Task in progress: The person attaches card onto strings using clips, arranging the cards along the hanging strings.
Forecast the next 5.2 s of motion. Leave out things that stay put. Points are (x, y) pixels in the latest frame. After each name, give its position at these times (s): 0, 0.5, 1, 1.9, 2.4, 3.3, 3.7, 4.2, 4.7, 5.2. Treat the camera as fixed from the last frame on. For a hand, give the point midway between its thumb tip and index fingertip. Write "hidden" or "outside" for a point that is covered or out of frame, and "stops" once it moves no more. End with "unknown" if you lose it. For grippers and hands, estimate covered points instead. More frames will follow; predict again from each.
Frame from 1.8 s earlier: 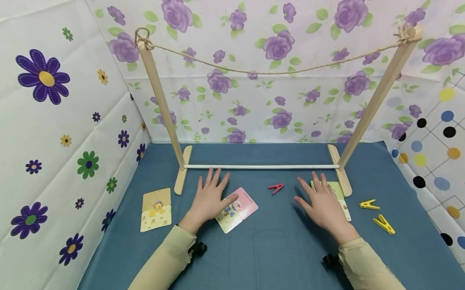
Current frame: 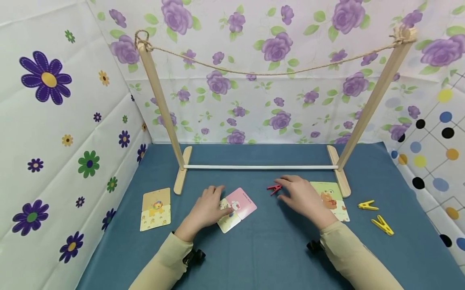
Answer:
pink cartoon cat card: (236, 210) (236, 210) (236, 210) (236, 210) (236, 210) (236, 210) (235, 210) (234, 209) (227, 205) (224, 202)
left hand: (226, 196) (233, 202) (233, 206) (231, 205) (231, 204) (232, 204) (232, 205) (232, 204) (223, 196) (216, 190)
right hand: (272, 187) (265, 188) (266, 190) (264, 183) (265, 182) (266, 183) stops

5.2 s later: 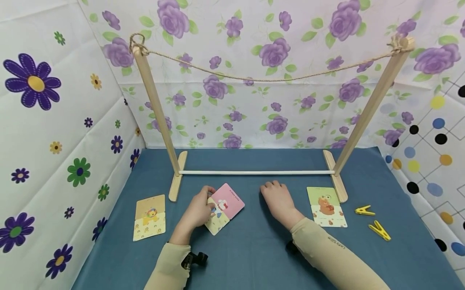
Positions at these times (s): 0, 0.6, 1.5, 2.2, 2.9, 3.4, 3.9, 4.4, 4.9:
pink cartoon cat card: (222, 209) (225, 203) (226, 199) (224, 193) (219, 187) (217, 184) (214, 182) (216, 179) (214, 174)
red clothespin: hidden hidden hidden (266, 192) (266, 187) (268, 173) (273, 165) (271, 162) (270, 146)
left hand: (213, 196) (214, 192) (213, 191) (211, 189) (207, 183) (204, 181) (202, 178) (203, 176) (201, 171)
right hand: (262, 191) (263, 192) (264, 198) (256, 194) (262, 186) (268, 172) (275, 164) (276, 159) (276, 143)

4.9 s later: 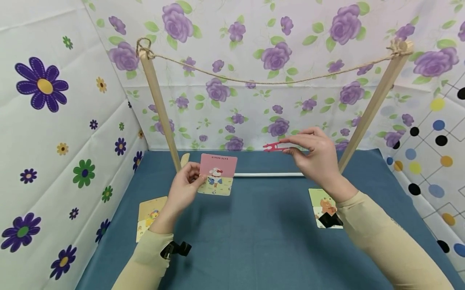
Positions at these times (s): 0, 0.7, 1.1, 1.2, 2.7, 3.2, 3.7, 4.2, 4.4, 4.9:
pink cartoon cat card: (217, 175) (215, 157) (213, 146) (213, 144) (207, 128) (204, 122) stops
red clothespin: (272, 147) (272, 125) (267, 109) (264, 104) (238, 69) (231, 68) (221, 67) (222, 71) (220, 73) (215, 78)
left hand: (204, 172) (202, 156) (200, 146) (200, 144) (193, 127) (191, 124) stops
right hand: (279, 144) (279, 119) (272, 105) (270, 100) (242, 66) (236, 64) (226, 64) (226, 68) (224, 70) (219, 73)

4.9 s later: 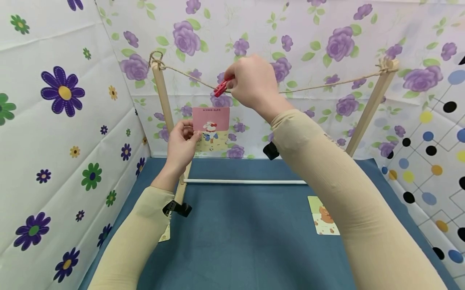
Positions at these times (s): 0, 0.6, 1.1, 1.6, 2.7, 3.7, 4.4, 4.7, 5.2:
red clothespin: (222, 88) (222, 96) (221, 100) (221, 103) (220, 104) (221, 103) (221, 97) stops
right hand: (225, 84) (223, 92) (223, 96) (223, 99) (222, 100) (223, 100) (228, 90) (243, 93) (257, 109)

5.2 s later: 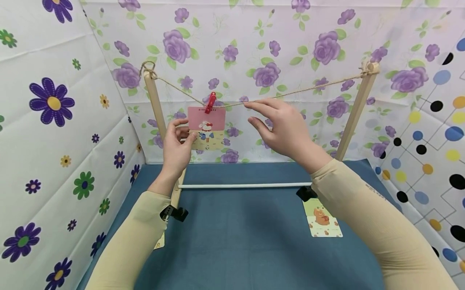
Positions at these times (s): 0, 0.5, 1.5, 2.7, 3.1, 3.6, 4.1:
left hand: (191, 127) (187, 128) (172, 167) (158, 202) (157, 208) (156, 213) (154, 217)
right hand: (244, 114) (253, 126) (282, 168) (319, 196) (331, 198) (355, 217) (357, 224)

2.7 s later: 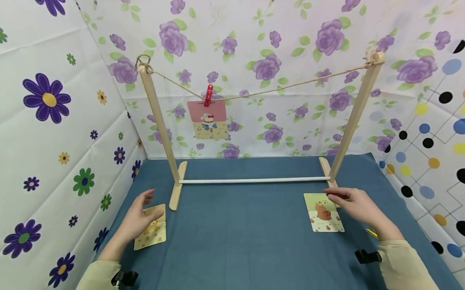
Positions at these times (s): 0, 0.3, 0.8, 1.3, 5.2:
left hand: (158, 198) (157, 203) (156, 209) (155, 213) (152, 216)
right hand: (321, 192) (333, 194) (357, 213) (359, 220) unknown

